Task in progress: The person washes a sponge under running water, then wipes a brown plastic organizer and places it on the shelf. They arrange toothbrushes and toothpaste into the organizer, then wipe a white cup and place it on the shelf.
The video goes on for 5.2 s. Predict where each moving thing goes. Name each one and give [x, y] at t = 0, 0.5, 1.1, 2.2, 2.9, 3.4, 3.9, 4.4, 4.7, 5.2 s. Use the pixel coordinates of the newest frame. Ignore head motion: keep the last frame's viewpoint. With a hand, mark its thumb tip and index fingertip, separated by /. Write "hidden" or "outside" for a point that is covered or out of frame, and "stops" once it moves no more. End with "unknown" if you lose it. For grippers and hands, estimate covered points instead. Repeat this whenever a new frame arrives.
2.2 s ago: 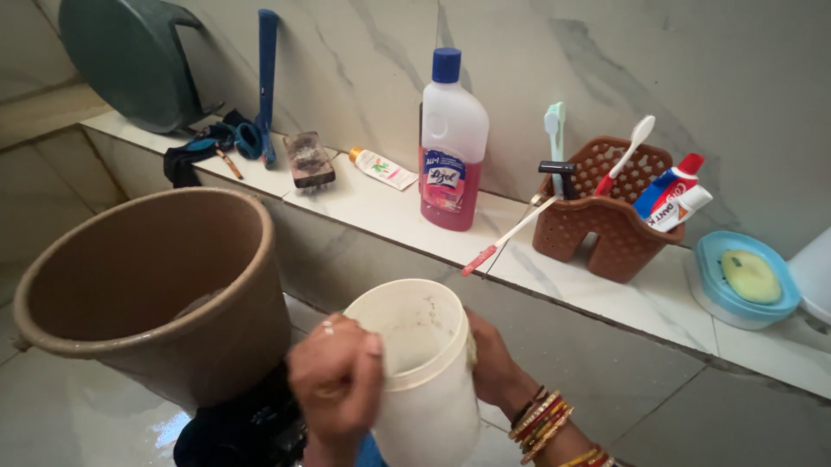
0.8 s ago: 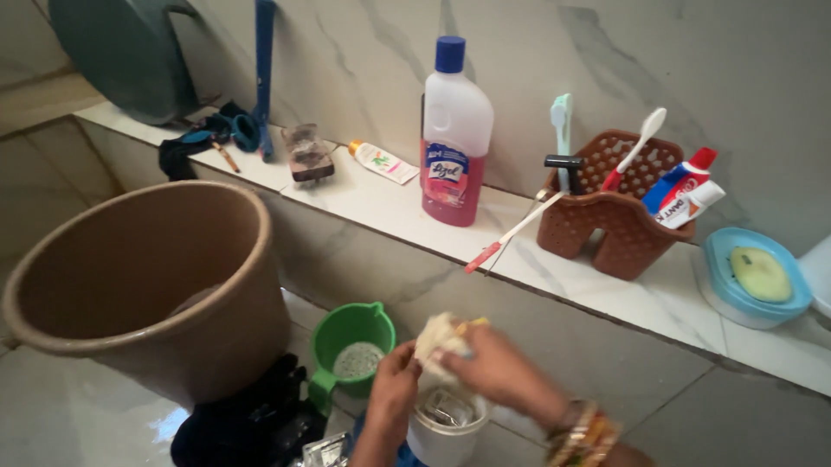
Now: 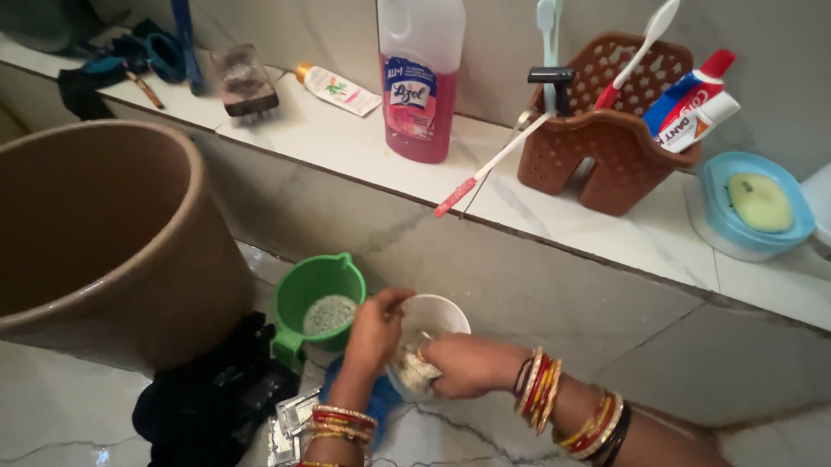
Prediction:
white plastic container: [428, 340] [428, 328] [419, 354] stops
cream and yellow patterned cloth: [415, 367] [420, 355] [378, 253] [301, 449] [352, 346] [391, 362] [318, 387] [304, 419] [297, 437] [374, 331]
silver foil sachet: [299, 413] [299, 413] [299, 413] [316, 395] [383, 260] [428, 318] [427, 333] [426, 347] stops
silver foil sachet: [283, 442] [283, 442] [283, 442] [283, 442] [283, 442] [283, 442] [296, 416] [308, 390] [314, 375] [399, 278]
left hand: [403, 310]/[406, 294] [390, 327]/[394, 307] [367, 252]/[378, 243] [322, 412]/[304, 393] [367, 307]/[356, 303] [393, 336]/[396, 301] [334, 353]/[317, 331] [313, 413]/[295, 411] [306, 401]/[298, 392] [365, 283]/[353, 264]
right hand: [433, 389]/[431, 371] [448, 367]/[439, 361] [376, 300]/[364, 252] [342, 373]/[341, 342] [381, 269]/[383, 233] [428, 315]/[439, 285] [356, 352]/[355, 336] [328, 398]/[331, 380] [321, 408]/[319, 363] [408, 303]/[402, 268]

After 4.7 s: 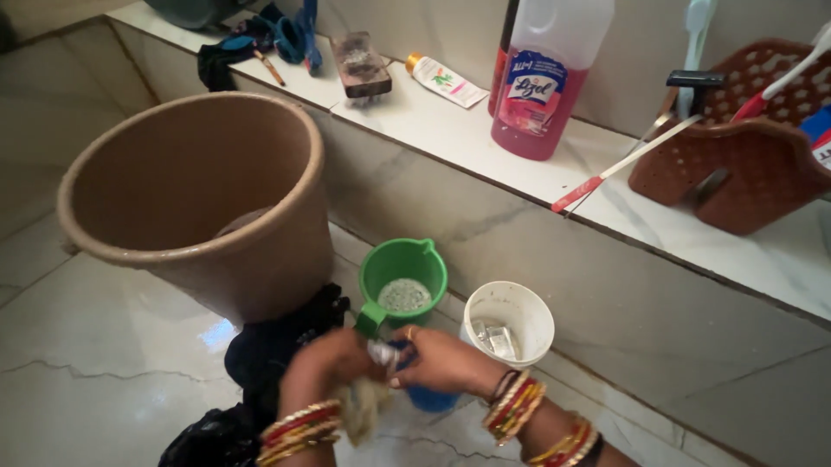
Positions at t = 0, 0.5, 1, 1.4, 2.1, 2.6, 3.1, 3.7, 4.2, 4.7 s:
white plastic container: [506, 327] [506, 327] [506, 327] [506, 327] [506, 327] [503, 335] [558, 321] [585, 294] [545, 317] [656, 313]
cream and yellow patterned cloth: [362, 407] [458, 318] [469, 345] [453, 325] [497, 313] [424, 280] [503, 286] [462, 277] [443, 273] [521, 297]
silver foil sachet: [384, 353] [484, 272] [486, 293] [509, 343] hidden hidden hidden hidden hidden hidden
left hand: [375, 375]/[366, 366] [456, 271]/[444, 252] [483, 272]/[479, 275] [459, 261]/[457, 266] [495, 304]/[491, 279] [417, 256]/[408, 232] [489, 270]/[493, 260] [466, 259]/[476, 250] [447, 251]/[440, 240] [532, 294]/[520, 294]
right hand: [395, 382]/[393, 341] [494, 297]/[488, 263] [516, 279]/[514, 277] [515, 291]/[514, 284] [514, 304]/[504, 291] [482, 339]/[479, 311] [522, 322]/[515, 309] [555, 331]/[544, 298] [514, 342]/[514, 318] [661, 361]/[638, 305]

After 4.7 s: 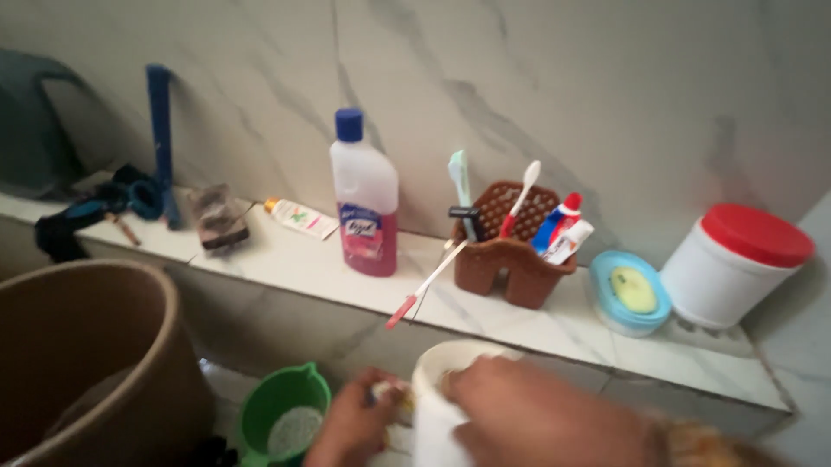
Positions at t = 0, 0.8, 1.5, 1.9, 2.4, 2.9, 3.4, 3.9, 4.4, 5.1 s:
white plastic container: [452, 402] [735, 338] [671, 276] [666, 277] [635, 278] stops
cream and yellow patterned cloth: [393, 397] [534, 336] hidden hidden hidden [260, 254] [193, 266] [187, 275] [285, 317] [311, 294]
pink Lizol bottle with blue cap: [365, 198] [365, 198] [365, 198] [365, 198] [365, 198] [371, 236] [363, 220] [338, 222] [281, 205] [281, 205]
red bottle with black cap: hidden hidden hidden hidden hidden hidden hidden hidden [343, 220] [364, 213]
blue soap dish with yellow soap: [630, 293] [621, 295] [558, 291] [572, 297] [566, 290] stops
left hand: [400, 392]/[393, 393] [623, 332]/[613, 324] [553, 327]/[544, 309] [570, 336]/[563, 319] [561, 328]/[554, 298] [247, 182]/[246, 190] [150, 242]/[173, 240] [164, 233]/[178, 226] [307, 292]/[321, 254] [305, 256]/[316, 250]
right hand: [463, 441]/[445, 396] [753, 302]/[752, 284] [670, 285]/[671, 266] [665, 282]/[665, 256] [607, 242]/[606, 216] [371, 210]/[384, 173] [341, 215]/[367, 168] [324, 203]/[348, 156] [302, 164]/[302, 161] [344, 217]/[383, 193]

